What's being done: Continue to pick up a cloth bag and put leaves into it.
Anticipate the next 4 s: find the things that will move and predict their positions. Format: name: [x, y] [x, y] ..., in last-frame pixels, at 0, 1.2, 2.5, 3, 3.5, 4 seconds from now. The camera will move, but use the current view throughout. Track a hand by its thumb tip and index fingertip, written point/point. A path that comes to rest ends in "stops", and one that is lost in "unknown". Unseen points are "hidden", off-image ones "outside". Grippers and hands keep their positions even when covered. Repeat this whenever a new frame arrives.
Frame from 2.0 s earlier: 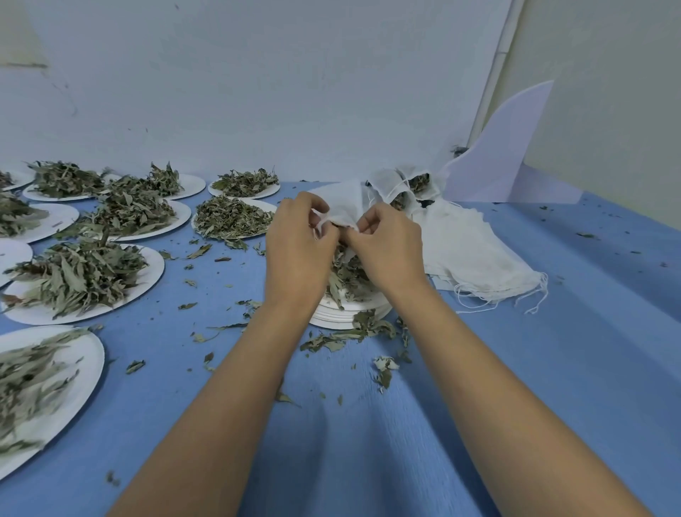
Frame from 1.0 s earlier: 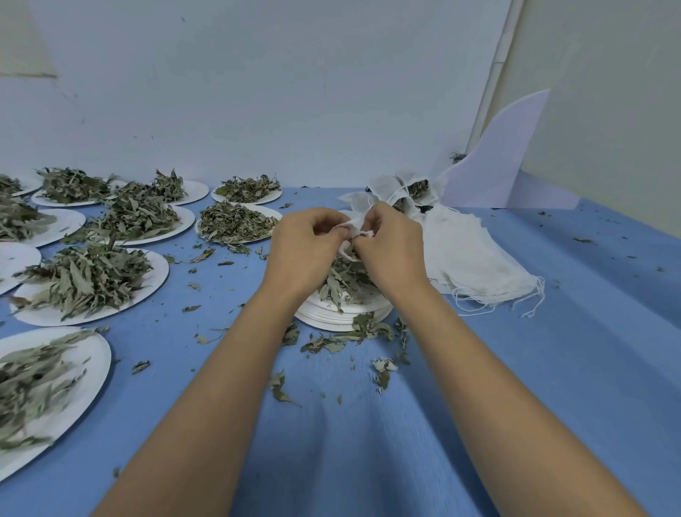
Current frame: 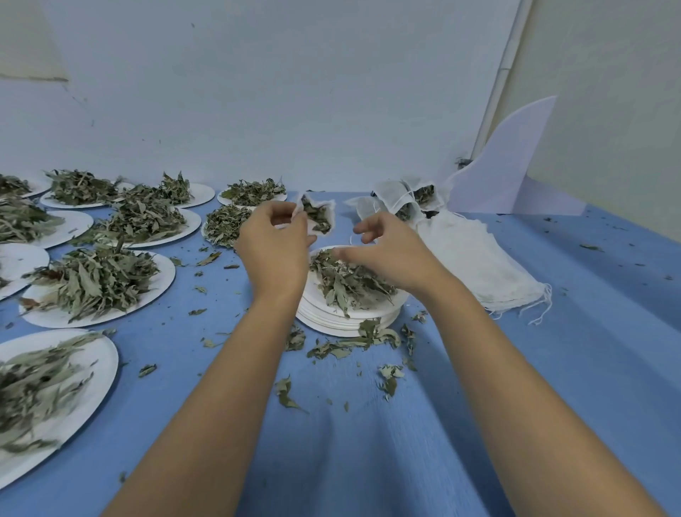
bunch of dried leaves: [349, 281] [333, 270] [334, 277] [326, 276] [325, 275] [328, 270]
right hand: [329, 249]/[353, 225] [312, 280]/[314, 256] [329, 278]/[320, 254] [314, 256]/[343, 228] [335, 276]/[336, 287] [336, 269]/[321, 246]

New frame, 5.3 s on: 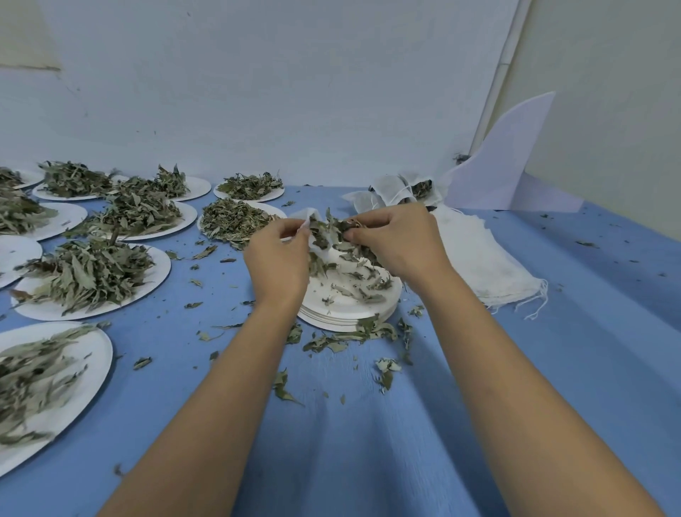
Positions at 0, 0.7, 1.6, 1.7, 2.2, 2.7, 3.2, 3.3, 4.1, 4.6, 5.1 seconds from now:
white mesh drawstring bag: [317, 232] [332, 229] [317, 230] [320, 230] [333, 226] [330, 226] [347, 232] [346, 232] [337, 237] [342, 233] [336, 240]
bunch of dried leaves: [343, 247] [360, 256] [344, 266] [344, 265] [347, 263] [332, 260] [347, 239] [346, 239] [337, 255] stops
left hand: [299, 219]/[299, 215] [344, 229]/[343, 226] [329, 244]/[307, 231] [331, 244]/[309, 230] [343, 245]/[323, 229] [314, 224]/[307, 226] [356, 245]/[345, 221] [356, 243]/[343, 220] [332, 236]/[319, 233] [335, 255]/[331, 234] [335, 247]/[324, 239]
right hand: [351, 233]/[347, 222] [369, 237]/[355, 235] [344, 229]/[347, 198] [360, 230]/[354, 208] [358, 226]/[349, 228] [335, 230]/[333, 236] [363, 231]/[358, 237] [361, 230]/[356, 236] [341, 238]/[342, 248] [349, 232]/[346, 239] [342, 239]/[340, 244]

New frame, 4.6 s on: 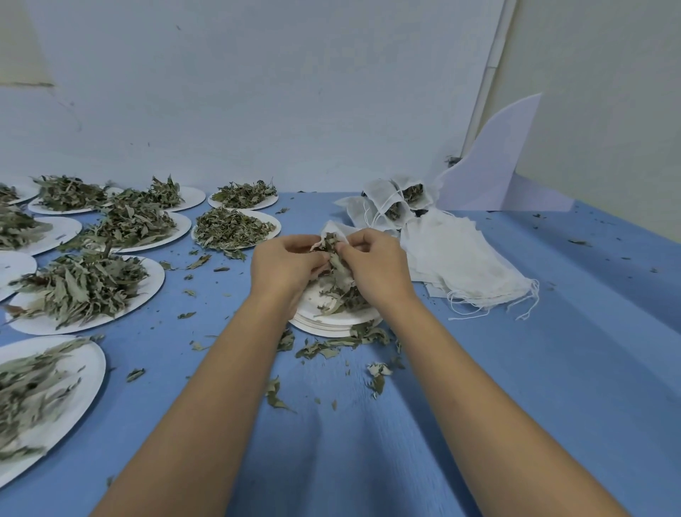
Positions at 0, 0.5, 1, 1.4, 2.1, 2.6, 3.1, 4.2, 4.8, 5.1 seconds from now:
white mesh drawstring bag: [332, 240] [327, 246] [311, 241] [328, 235] [298, 217] [296, 216] [291, 216] [276, 212] [283, 213] [284, 214]
bunch of dried leaves: [334, 261] [331, 259] [339, 293] [339, 293] [339, 293] [332, 284] [306, 282] [320, 270] [334, 279] [324, 273]
left hand: [326, 261]/[321, 241] [326, 254]/[314, 246] [284, 250]/[287, 246] [321, 235]/[315, 231] [284, 215]/[275, 212] [281, 215]/[274, 211] [276, 212]/[269, 211] [267, 213]/[254, 210] [272, 217]/[262, 213] [272, 217]/[262, 214]
right hand: [339, 239]/[337, 245] [332, 246]/[331, 251] [317, 252]/[322, 253] [336, 243]/[346, 239] [370, 238]/[375, 252] [353, 252]/[351, 261] [285, 284]/[308, 245] [324, 266]/[306, 259] [355, 249]/[356, 274] [339, 264]/[327, 289]

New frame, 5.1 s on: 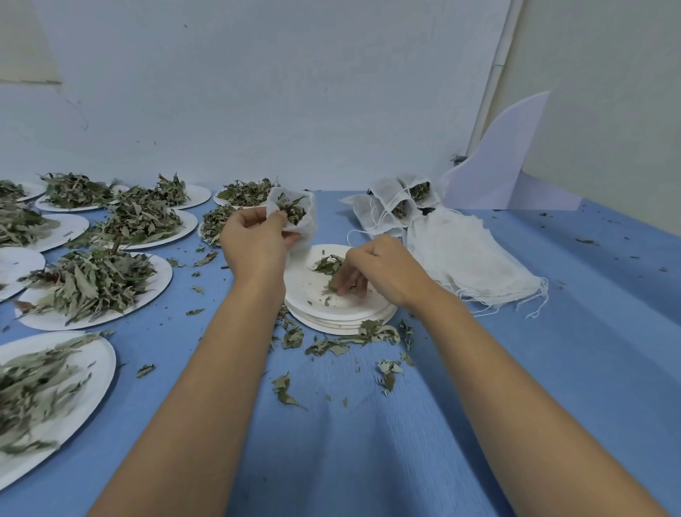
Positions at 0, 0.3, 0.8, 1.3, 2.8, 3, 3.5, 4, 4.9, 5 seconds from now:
white mesh drawstring bag: [293, 211] [292, 211] [291, 212] [310, 216] [321, 223] [322, 220] [335, 214] [322, 220] [329, 223] [330, 220]
bunch of dried leaves: [333, 270] [337, 275] [324, 274] [364, 234] [355, 234] [350, 227] [340, 217] [324, 220] [327, 222] [330, 220]
left hand: [281, 214]/[271, 210] [281, 214]/[271, 212] [280, 215]/[271, 212] [293, 211]/[291, 212] [364, 247]/[349, 233] [355, 237]/[339, 230] [337, 226]/[328, 224] [329, 233]/[318, 229] [326, 224]/[315, 219] [330, 232]/[321, 229]
right hand: [348, 261]/[336, 287] [340, 260]/[327, 246] [333, 278]/[319, 269] [360, 230]/[353, 217] [357, 234]/[358, 240] [354, 219]/[348, 232] [360, 213]/[355, 204] [336, 226]/[331, 222] [338, 227]/[342, 226] [335, 229]/[340, 227]

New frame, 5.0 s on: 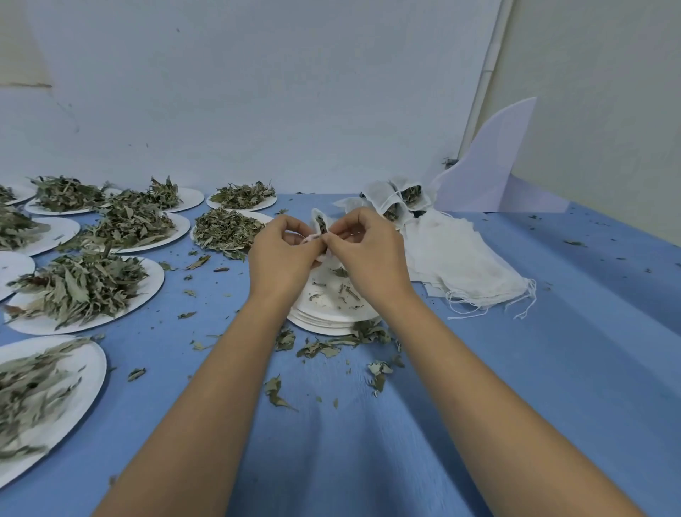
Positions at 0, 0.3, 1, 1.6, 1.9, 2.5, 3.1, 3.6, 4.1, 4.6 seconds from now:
white mesh drawstring bag: [321, 224] [291, 218] [300, 209] [297, 221] [297, 226] [300, 227] [334, 216] [331, 220] [344, 220] [349, 226]
bunch of dried leaves: [321, 224] [292, 213] [298, 208] [297, 221] [297, 226] [300, 228] hidden hidden [345, 221] [349, 229]
left hand: [321, 236]/[312, 233] [292, 219]/[279, 225] [302, 207]/[282, 215] [288, 220]/[277, 231] [287, 223]/[274, 234] [290, 227]/[278, 237] [348, 239]/[336, 233] [334, 233]/[325, 223] [333, 237]/[325, 226] [338, 239]/[335, 231]
right hand: [326, 233]/[331, 230] [335, 227]/[332, 219] [322, 263]/[323, 254] [311, 291]/[313, 269] [308, 305]/[292, 286] [319, 287]/[301, 280] [353, 224]/[340, 206] [341, 220]/[333, 238] [335, 234]/[343, 202] [338, 242]/[344, 226]

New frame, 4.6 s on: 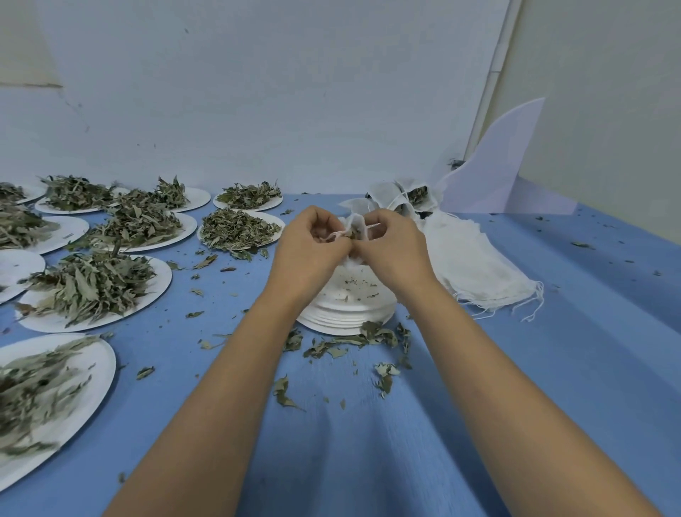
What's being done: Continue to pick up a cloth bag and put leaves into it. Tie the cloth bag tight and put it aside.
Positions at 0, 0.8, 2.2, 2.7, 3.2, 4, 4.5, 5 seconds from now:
white mesh drawstring bag: [355, 227] [335, 237] [323, 205] [330, 213] stops
bunch of dried leaves: [356, 230] [335, 243] hidden [339, 221] stops
paper plate of chopped dried leaves: [239, 230] [239, 230] [239, 230] [242, 224] [244, 218] [314, 233] [338, 268] [350, 266]
left hand: [345, 240]/[342, 232] [310, 243]/[310, 234] [282, 219]/[295, 216] unknown
right hand: [345, 243]/[351, 227] [343, 238]/[347, 224] [331, 215]/[317, 206] [284, 222]/[287, 220] [294, 227]/[293, 224] [328, 235]/[364, 254] [357, 269]/[382, 258] [357, 300]/[376, 244]

